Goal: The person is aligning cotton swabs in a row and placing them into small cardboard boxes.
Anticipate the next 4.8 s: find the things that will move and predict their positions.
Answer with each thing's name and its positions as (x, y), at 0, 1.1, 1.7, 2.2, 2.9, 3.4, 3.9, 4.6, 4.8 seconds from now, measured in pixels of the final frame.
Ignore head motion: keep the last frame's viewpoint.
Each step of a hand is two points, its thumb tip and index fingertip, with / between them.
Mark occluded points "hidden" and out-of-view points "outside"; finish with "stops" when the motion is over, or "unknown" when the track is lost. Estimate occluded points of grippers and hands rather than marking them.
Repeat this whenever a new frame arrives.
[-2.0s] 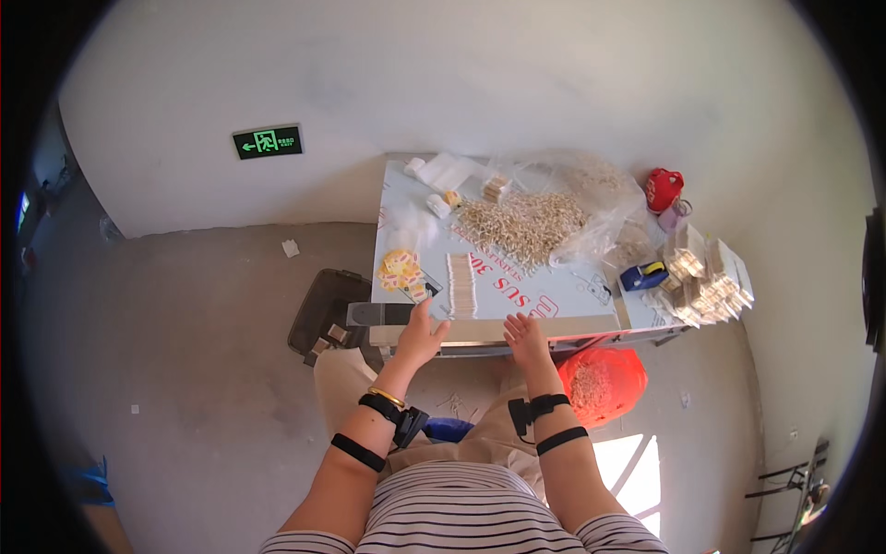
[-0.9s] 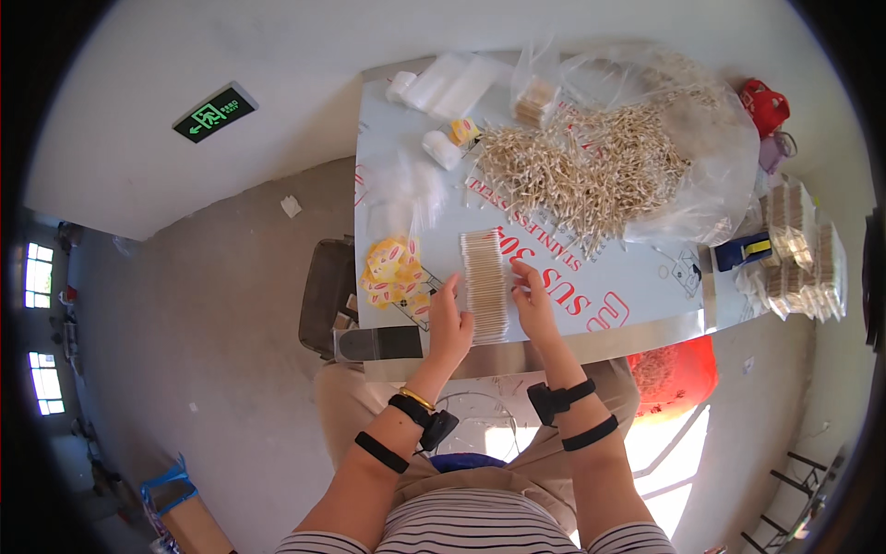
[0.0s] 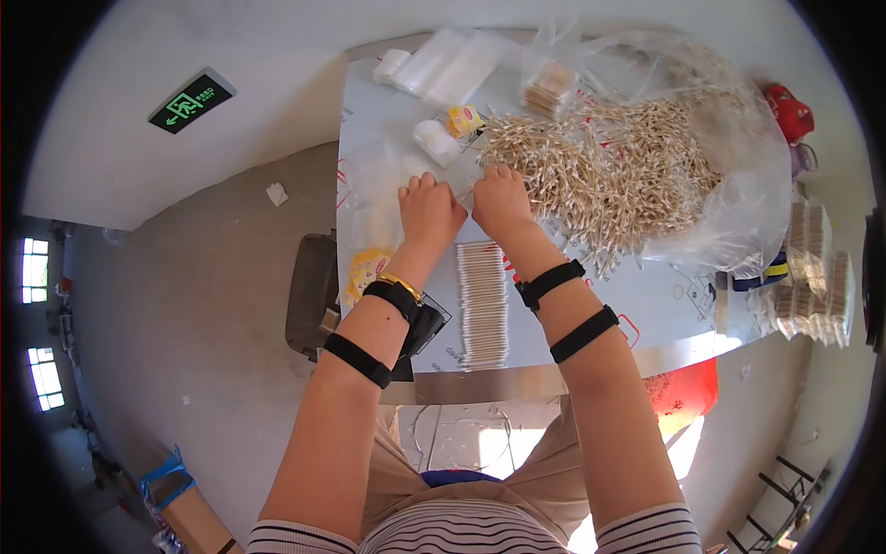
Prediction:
wooden cotton swab: hidden hidden (487, 218) (516, 392) hidden hidden hidden hidden hidden
left hand: (454, 209)/(447, 208) (475, 208)/(472, 202) (484, 226)/(475, 224) (501, 399)/(502, 392) (486, 345)/(477, 319) (480, 202)/(464, 186) (459, 236)/(454, 233) (464, 225)/(462, 223) (459, 223)/(458, 221)
right hand: (482, 200)/(484, 197) (666, 396)/(670, 394) (606, 363)/(608, 358) (526, 387)/(520, 377) (685, 406)/(693, 401) (625, 375)/(626, 367) (600, 365)/(600, 356) (568, 339)/(567, 333) (557, 336)/(556, 328)

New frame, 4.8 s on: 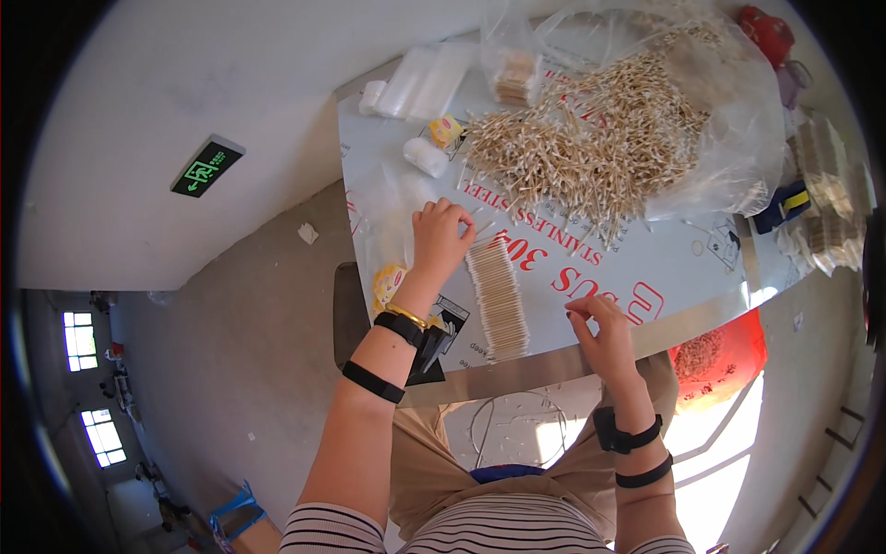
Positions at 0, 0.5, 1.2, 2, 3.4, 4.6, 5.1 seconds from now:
left hand: (467, 226)/(465, 224) (530, 346)/(527, 342) (474, 226)/(481, 222) (501, 210)/(512, 208) (463, 227)/(459, 227) (475, 215)/(472, 212) (467, 229)/(475, 225)
right hand: (575, 316)/(573, 308) (562, 333)/(560, 334) (685, 350)/(689, 338) (665, 348)/(664, 341) stops

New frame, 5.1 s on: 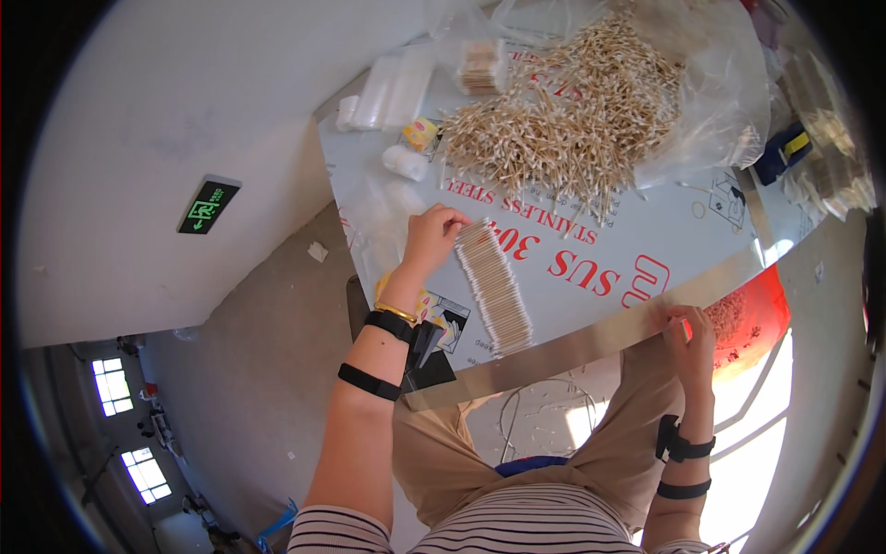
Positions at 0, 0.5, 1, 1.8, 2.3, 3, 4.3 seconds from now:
left hand: (457, 227)/(465, 222) (432, 240)/(438, 230) (443, 234)/(442, 208) (443, 236)/(443, 204) (461, 296)/(457, 272) (465, 273)/(463, 249) (472, 272)/(467, 245)
right hand: (674, 321)/(674, 312) (566, 237)/(547, 224) (506, 197)/(489, 186) (506, 204)/(491, 194) (593, 258)/(584, 246) (505, 183)/(497, 181) (498, 221)/(493, 216)

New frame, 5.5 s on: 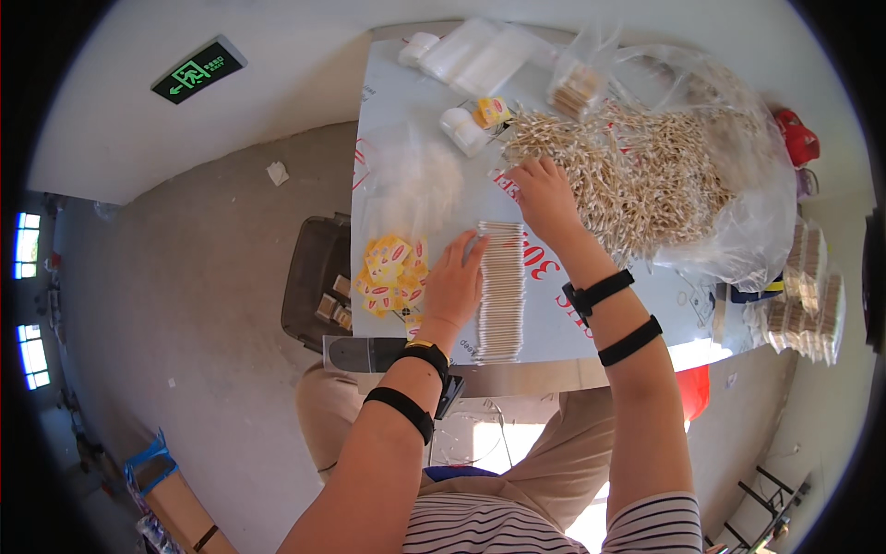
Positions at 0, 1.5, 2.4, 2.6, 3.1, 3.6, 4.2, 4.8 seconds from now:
left hand: (475, 267)/(486, 235) (482, 266)/(484, 245) (479, 267)/(482, 245) (479, 267)/(480, 244) (483, 239)/(465, 201) (501, 246)/(479, 206) (492, 241)/(471, 203) (463, 356)/(460, 337)
right hand: (520, 192)/(512, 183) (521, 198)/(517, 190) (509, 203)/(505, 203) (526, 205)/(517, 204) (543, 222)/(532, 203) (531, 226)/(520, 201) (532, 226)/(520, 201) (566, 323)/(563, 310)

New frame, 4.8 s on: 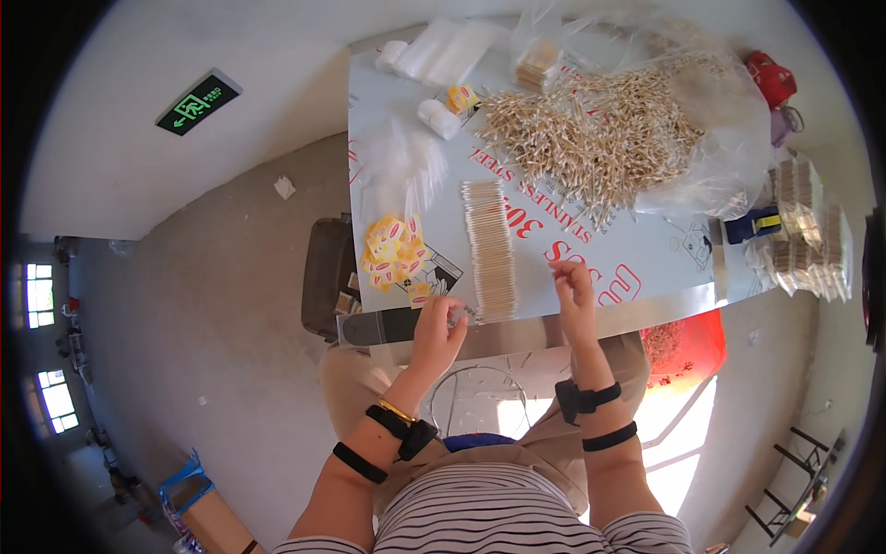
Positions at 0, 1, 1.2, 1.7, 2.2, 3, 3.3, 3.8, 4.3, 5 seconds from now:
wooden cotton swab: hidden (486, 307) (485, 309) (487, 311) (482, 335) (524, 465) (550, 451) hidden hidden hidden
left hand: (465, 321)/(459, 303) (475, 329)/(457, 301) (477, 331)/(458, 300) (477, 333)/(462, 301) (487, 348)/(476, 325) (505, 466)/(508, 463) (529, 459)/(529, 440) (496, 386)/(488, 356) (496, 353)/(486, 312) (480, 338)/(466, 309)
right hand: (557, 278)/(552, 265) (504, 324)/(494, 310) (499, 312)/(493, 308) (498, 306)/(498, 305) (498, 335)/(497, 332) (544, 469)/(543, 462) (570, 454)/(573, 447) (670, 385)/(679, 377) (566, 363)/(569, 351) (504, 326)/(496, 303)

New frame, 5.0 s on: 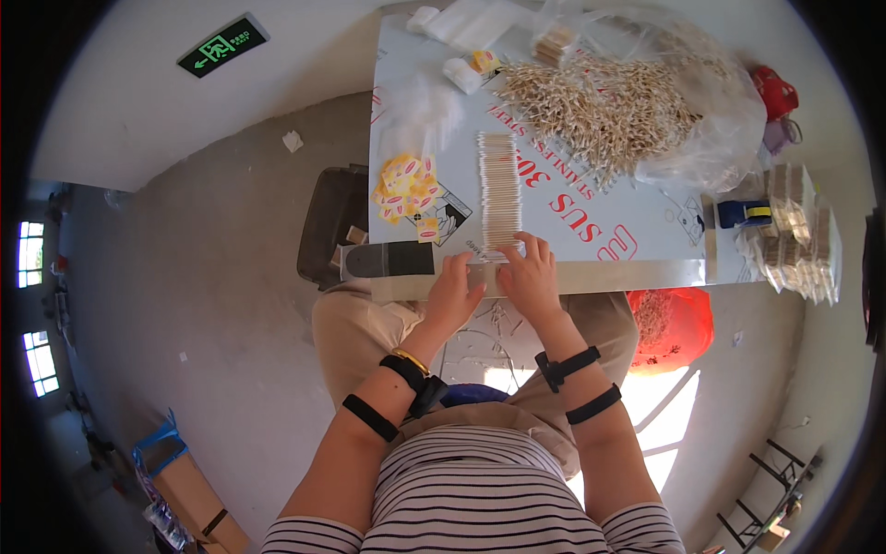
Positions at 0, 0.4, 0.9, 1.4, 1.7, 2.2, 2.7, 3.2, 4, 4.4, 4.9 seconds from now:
wooden cotton swab: hidden hidden hidden hidden hidden hidden hidden hidden (495, 231) (498, 230) (507, 283)
left hand: (480, 285)/(470, 254) (481, 289)/(473, 255) (480, 293)/(474, 254) (481, 292)/(475, 252) (482, 292)/(476, 252) (483, 293)/(477, 252) (483, 293)/(477, 251) (484, 293)/(478, 250) (496, 281)/(491, 238) (495, 279)/(491, 237) (503, 287)/(495, 281)
right hand: (506, 272)/(500, 248) (506, 271)/(501, 249) (507, 267)/(501, 245) (508, 264)/(501, 242) (509, 260)/(501, 241) (509, 256)/(500, 236) (507, 248)/(498, 229) (509, 246)/(501, 229) (503, 229)/(502, 226) (509, 228)/(508, 224) (519, 291)/(522, 285)

